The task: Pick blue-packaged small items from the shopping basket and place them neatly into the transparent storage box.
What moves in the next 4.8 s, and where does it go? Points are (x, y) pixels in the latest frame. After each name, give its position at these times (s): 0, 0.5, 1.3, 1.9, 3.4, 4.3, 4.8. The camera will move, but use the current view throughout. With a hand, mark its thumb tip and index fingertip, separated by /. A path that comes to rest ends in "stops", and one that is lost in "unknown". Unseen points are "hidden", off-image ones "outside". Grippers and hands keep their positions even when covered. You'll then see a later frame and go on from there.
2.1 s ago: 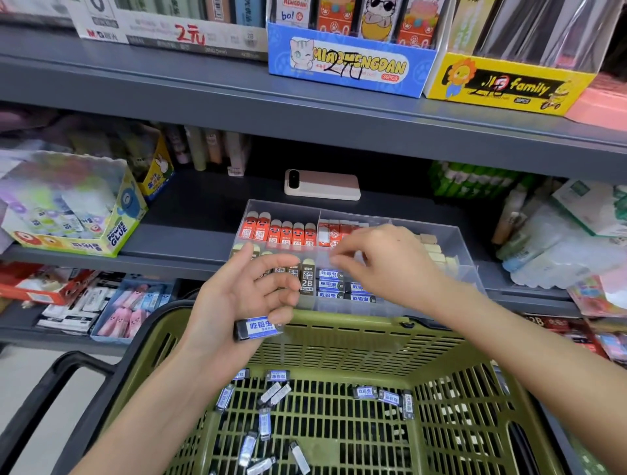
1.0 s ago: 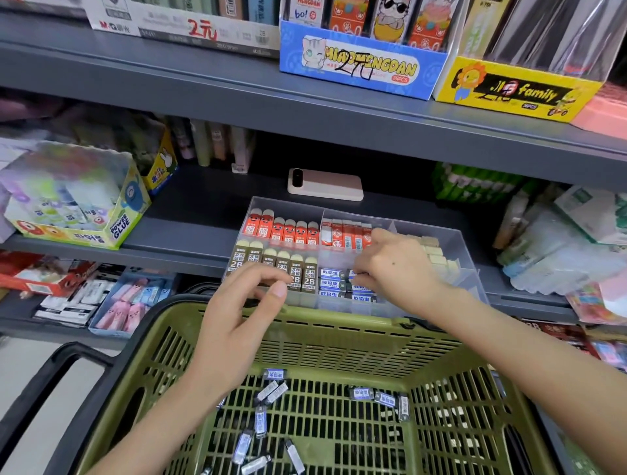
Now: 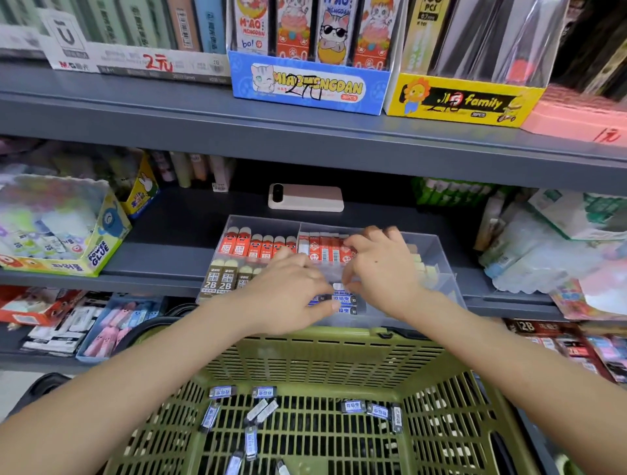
blue-labelled eraser: hidden hidden hidden hidden (358, 289) (353, 263) (343, 284)
left hand: (340, 301)/(335, 292) (342, 299)/(339, 305) (342, 316)/(332, 306) (342, 320)/(332, 306) (336, 274)/(333, 278) (350, 260)/(338, 258) (306, 278)/(307, 272)
right hand: (341, 275)/(339, 268) (339, 280)/(333, 276) (333, 289)/(324, 281) (347, 296)/(324, 285) (358, 298)/(351, 291) (354, 275)/(355, 253) (369, 287)/(369, 298)

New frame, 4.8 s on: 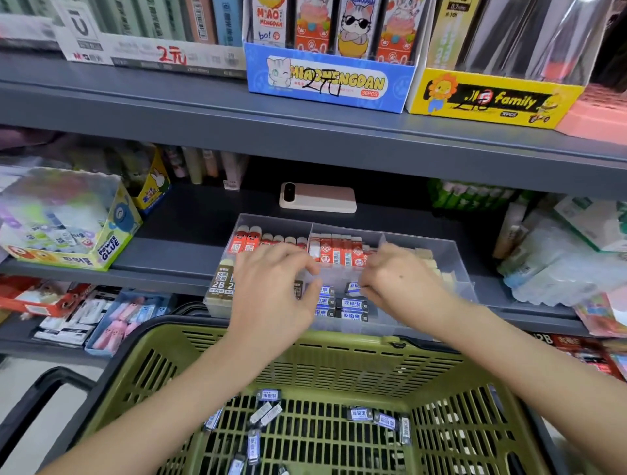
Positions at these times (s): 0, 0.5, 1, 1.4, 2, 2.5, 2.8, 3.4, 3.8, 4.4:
handful of blue-labelled erasers: hidden hidden hidden hidden hidden (251, 454) outside (250, 444) (259, 420) (245, 311)
blue-labelled eraser: hidden hidden hidden hidden hidden hidden hidden (292, 449) (350, 315) (319, 294)
left hand: (317, 282)/(317, 276) (300, 306)/(302, 300) (320, 311)/(320, 301) (258, 324)/(264, 319) outside/(259, 453) (252, 469)/(272, 458) (264, 450)/(279, 457) (270, 391)/(287, 419) (278, 352)/(299, 395) (259, 260)/(287, 281)
right hand: (381, 293)/(381, 305) (358, 297)/(364, 294) (352, 291)/(329, 280) (316, 380)/(317, 385) outside outside outside/(276, 452) (283, 444)/(288, 412) (346, 314)/(344, 302) (314, 301)/(343, 318)

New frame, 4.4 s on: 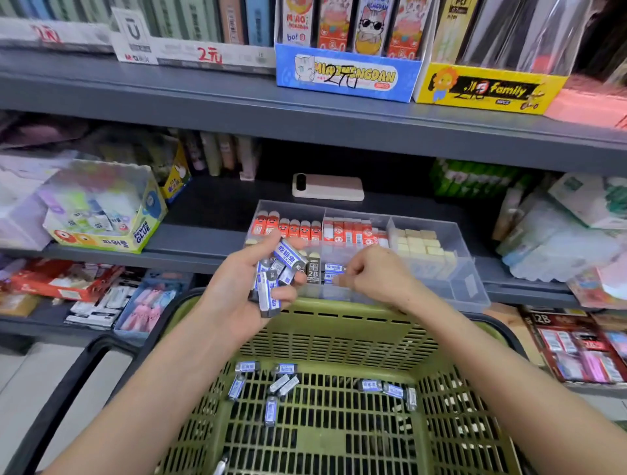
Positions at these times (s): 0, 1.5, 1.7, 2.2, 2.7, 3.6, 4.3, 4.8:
handful of blue-labelled erasers: (276, 275) (283, 269) (283, 266) (275, 264) (279, 263) (291, 249) (272, 258) (274, 262)
blue-labelled eraser: hidden (296, 251) (324, 227) (334, 268) (335, 269) (337, 267) hidden hidden
blue-labelled eraser: hidden hidden hidden hidden hidden (359, 229) (343, 259) (338, 260)
left hand: (286, 232)/(311, 249) (300, 231)/(317, 243) (300, 220)/(314, 239) (302, 237)/(298, 236) (303, 235)/(300, 232) (307, 227)/(310, 226) (297, 253)/(287, 233) (290, 250)/(294, 231)
right hand: (330, 276)/(357, 289) (299, 245)/(296, 239) (332, 217)/(330, 218) (330, 270)/(330, 259) (348, 254)/(331, 244) (365, 207)/(360, 221) (339, 253)/(354, 245) (348, 251)/(352, 251)

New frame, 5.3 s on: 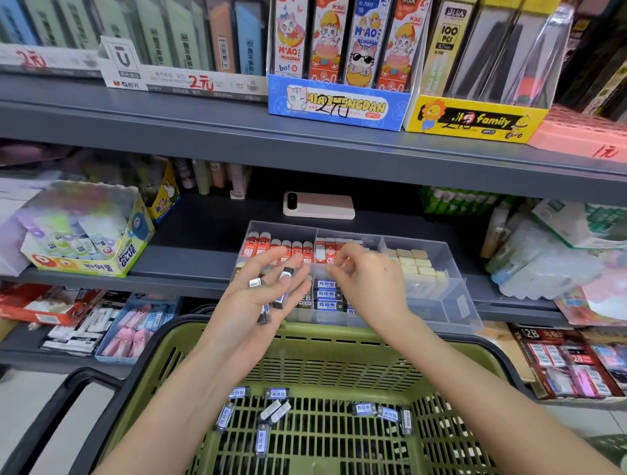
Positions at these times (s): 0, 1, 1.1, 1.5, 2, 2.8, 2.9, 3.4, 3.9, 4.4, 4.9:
handful of blue-labelled erasers: (270, 292) (305, 296) (308, 294) hidden hidden hidden hidden hidden hidden hidden hidden
blue-labelled eraser: hidden hidden hidden (321, 298) (353, 258) (353, 292) (353, 292) (355, 293) hidden hidden hidden
blue-labelled eraser: (277, 394) (277, 394) (277, 394) (277, 394) (277, 394) (277, 394) (277, 394) (277, 394) (277, 394) (277, 392) (265, 406)
left hand: (294, 281)/(292, 250) (317, 299)/(322, 271) (321, 297)/(321, 273) (323, 281)/(320, 273) (312, 261)/(316, 258) (275, 287)/(280, 278) (272, 287)/(276, 278) (255, 315)/(256, 299) (253, 317)/(258, 300) (208, 365)/(218, 349) (212, 365)/(218, 344)
right hand: (328, 259)/(335, 262) (368, 290)/(369, 290) (366, 293)/(373, 294) (339, 279)/(337, 275) (358, 252)/(350, 244) (347, 282)/(342, 287) (345, 274)/(338, 277) (355, 305)/(368, 319) (342, 326)/(347, 316) (288, 417)/(272, 387) (267, 432)/(269, 405)

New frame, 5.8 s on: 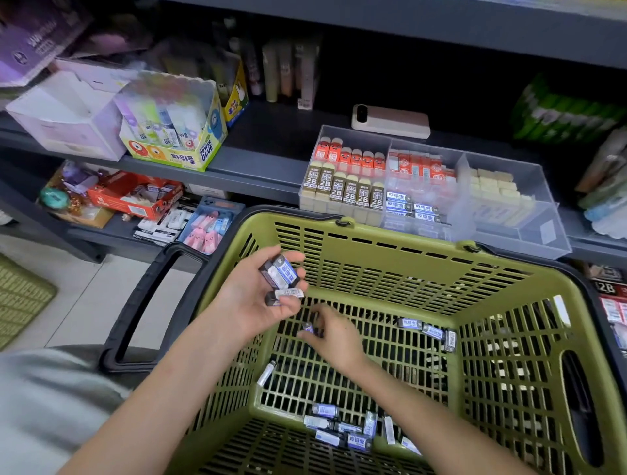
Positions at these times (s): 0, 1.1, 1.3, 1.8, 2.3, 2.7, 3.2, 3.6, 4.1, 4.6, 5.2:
small bunch of blue-labelled erasers: (281, 278) (353, 188) (363, 189) (372, 192) (394, 202) (362, 204) (369, 197) (380, 188) (369, 198) (365, 209) (389, 197)
blue-labelled eraser: (310, 329) (435, 212) (428, 214) (427, 214) (429, 214) (430, 214) hidden hidden hidden hidden hidden
blue-labelled eraser: hidden hidden hidden hidden (410, 183) (445, 195) (424, 211) (432, 206) (445, 198) hidden hidden
blue-labelled eraser: hidden hidden hidden hidden hidden hidden hidden (386, 174) (454, 178) (426, 198) (427, 202)
left hand: (286, 249)/(306, 262) (364, 156)/(390, 168) (374, 156)/(399, 169) (387, 158)/(406, 178) (422, 161)/(439, 173) (382, 149)/(390, 192) (381, 162)/(404, 187) (380, 142)/(415, 156) (383, 214)/(400, 186) (385, 195)/(370, 194) (407, 201)/(391, 184)
right hand: (298, 331)/(311, 306) (424, 199)/(444, 200) (416, 202)/(435, 204) (419, 205)/(428, 213) (395, 195)/(389, 154) (428, 190)/(447, 182) (417, 197)/(426, 208) (405, 173)/(410, 201) (463, 182)/(472, 171) (433, 187)/(440, 186) (446, 184)/(452, 206)

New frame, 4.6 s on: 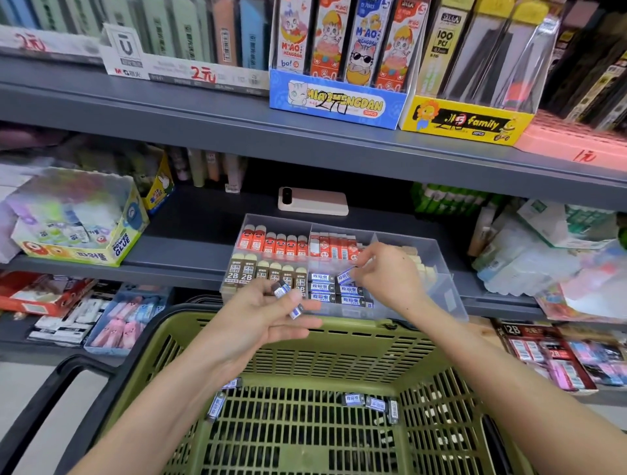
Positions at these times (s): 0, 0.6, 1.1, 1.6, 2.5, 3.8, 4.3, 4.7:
small bunch of blue-labelled erasers: (287, 301) (306, 291) (353, 291) (351, 282) stops
trio of blue-labelled erasers: (375, 404) (375, 404) (375, 404) (375, 404) (362, 403) (285, 412) (248, 443) (250, 431)
left hand: (300, 292)/(292, 283) (319, 299)/(307, 277) (359, 293)/(342, 262) (360, 327)/(358, 299) (292, 355)/(294, 347) (301, 386)/(308, 402) (280, 420)/(281, 432) (274, 408)/(281, 418)
right hand: (351, 267)/(357, 265) (362, 264)/(370, 281) (349, 281)/(339, 260) (362, 284)/(356, 276) (365, 384)/(361, 382) (319, 411)/(312, 396) outside outside

